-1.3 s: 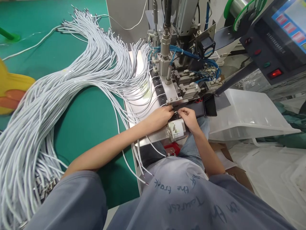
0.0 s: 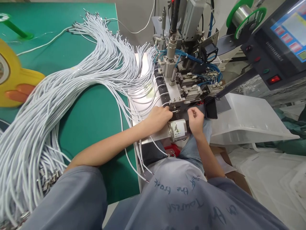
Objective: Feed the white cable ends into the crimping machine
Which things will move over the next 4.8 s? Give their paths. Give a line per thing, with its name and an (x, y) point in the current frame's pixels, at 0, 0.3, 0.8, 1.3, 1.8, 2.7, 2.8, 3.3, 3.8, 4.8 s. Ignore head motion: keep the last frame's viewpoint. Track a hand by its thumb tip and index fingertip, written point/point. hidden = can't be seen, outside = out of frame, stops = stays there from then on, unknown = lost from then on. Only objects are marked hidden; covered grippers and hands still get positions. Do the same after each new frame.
white cable: (148, 112) (145, 112) (156, 111) (156, 111) (156, 111) hidden hidden hidden hidden hidden
white cable: (154, 142) (153, 140) (152, 120) (152, 121) (151, 120) (150, 114) stops
left hand: (164, 115)/(164, 118) (163, 114)/(164, 118) (186, 120)/(187, 122) (186, 121)/(187, 123) (185, 120)/(180, 125) (169, 114)/(171, 116) (170, 114)/(171, 116) (171, 115)/(175, 115) (170, 115)/(175, 115) (167, 114)/(167, 117)
right hand: (189, 110)/(188, 114) (159, 152)/(161, 155) (193, 121)/(192, 118) (190, 119)/(187, 119) (188, 117)/(184, 119) (182, 110)/(180, 112) (181, 110)/(180, 113) (181, 112)/(180, 114) (179, 110)/(180, 112) (144, 150)/(146, 157)

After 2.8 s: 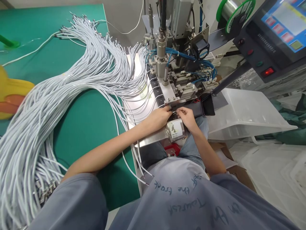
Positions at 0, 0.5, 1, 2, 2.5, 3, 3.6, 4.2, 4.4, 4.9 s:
white cable: (140, 157) (140, 157) (140, 157) (142, 152) (146, 126) (142, 119) (142, 119) (142, 117) (143, 119) (144, 117)
left hand: (166, 115)/(168, 117) (167, 115)/(171, 115) (166, 116)/(171, 115) (163, 115)/(164, 118) (176, 119)/(180, 116) (175, 114)/(178, 114) (174, 113)/(177, 114) (170, 112)/(172, 115) (174, 114)/(174, 115) (168, 115)/(168, 116)
right hand: (177, 110)/(176, 112) (177, 112)/(176, 113) (175, 110)/(176, 112) (142, 153)/(145, 160) (180, 116)/(182, 113) (178, 112)/(178, 112) (180, 112)/(178, 116) (178, 112)/(180, 120) (180, 111)/(178, 118) (176, 112)/(176, 113)

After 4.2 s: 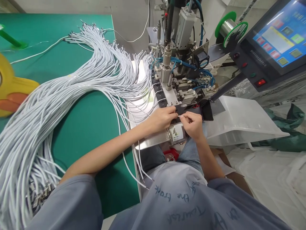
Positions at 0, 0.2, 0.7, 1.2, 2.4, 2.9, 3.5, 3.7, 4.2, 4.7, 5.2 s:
white cable: (140, 160) (140, 160) (140, 160) (140, 160) (140, 160) (138, 156) (149, 135) (150, 131) (149, 122) stops
left hand: (172, 115)/(174, 118) (176, 117)/(176, 119) (170, 118)/(169, 119) (169, 119)/(172, 118) (158, 116)/(161, 115) (187, 139)/(182, 141) (192, 140)/(192, 137) (189, 135)/(189, 133) (180, 121)/(182, 123) (178, 121)/(183, 123) (177, 120)/(182, 122)
right hand: (181, 116)/(181, 124) (182, 115)/(180, 121) (178, 115)/(177, 116) (177, 115)/(177, 117) (152, 152)/(151, 155) (142, 158)/(142, 159) (161, 149)/(157, 146) (172, 140)/(170, 141) (184, 119)/(184, 118) (185, 118)/(184, 122) (185, 118)/(185, 124)

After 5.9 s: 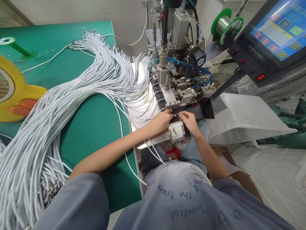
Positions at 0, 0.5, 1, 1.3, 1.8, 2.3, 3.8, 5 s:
white cable: (154, 148) (154, 148) (154, 148) (154, 148) (154, 148) (138, 144) (147, 126) (146, 120)
left hand: (169, 118)/(170, 120) (167, 118)/(173, 117) (168, 119)/(173, 117) (164, 119)/(165, 122) (160, 118)/(162, 121) (185, 132)/(184, 131) (178, 118)/(179, 121) (166, 117)/(167, 120)
right hand: (179, 114)/(177, 115) (176, 114)/(177, 116) (175, 113)/(177, 115) (175, 113)/(178, 117) (172, 134)/(170, 137) (166, 146)/(167, 152) (183, 117)/(180, 117) (178, 114)/(177, 115)

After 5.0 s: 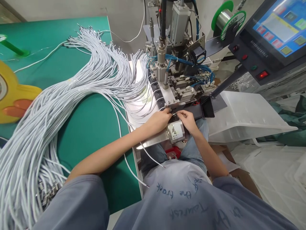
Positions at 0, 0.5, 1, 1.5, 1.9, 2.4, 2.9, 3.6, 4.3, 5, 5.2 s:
white cable: (150, 156) (150, 156) (150, 156) (150, 156) (150, 156) (147, 134) (147, 127) (147, 125) (146, 125) stops
left hand: (165, 117)/(166, 120) (165, 118)/(169, 118) (167, 119)/(170, 118) (162, 119)/(162, 122) (162, 119)/(162, 122) (182, 127)/(180, 129) (183, 127)/(185, 129) (178, 125)/(184, 128) (181, 125)/(183, 128) (172, 119)/(172, 122) (166, 117)/(169, 118)
right hand: (177, 113)/(176, 115) (176, 114)/(176, 116) (175, 113)/(176, 114) (179, 111)/(175, 115) (185, 115)/(178, 119) (163, 147)/(164, 153) (191, 127)/(187, 124) (187, 125)/(186, 128) (186, 122)/(184, 126) (182, 115)/(179, 116) (179, 114)/(177, 114)

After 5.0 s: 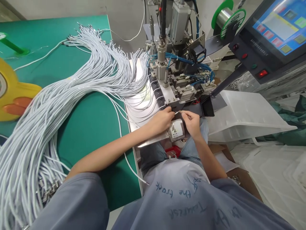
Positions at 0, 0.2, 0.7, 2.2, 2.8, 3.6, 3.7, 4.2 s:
white cable: (146, 121) (145, 121) (146, 119) (145, 119) (144, 120) (141, 121) (140, 120) (148, 117)
white cable: (127, 161) (127, 161) (127, 161) (127, 161) (127, 161) (127, 161) (128, 168) (141, 130)
left hand: (172, 117)/(172, 121) (166, 116)/(169, 117) (166, 117)/(171, 116) (168, 117)/(171, 116) (163, 118)/(163, 122) (158, 112)/(161, 113) (158, 112)/(161, 114) (186, 130)/(184, 128)
right hand: (182, 114)/(179, 115) (179, 113)/(177, 113) (176, 112)/(176, 113) (176, 111)/(176, 112) (179, 110)/(174, 111) (145, 175)/(147, 172) (140, 183)/(145, 185) (183, 129)/(184, 128)

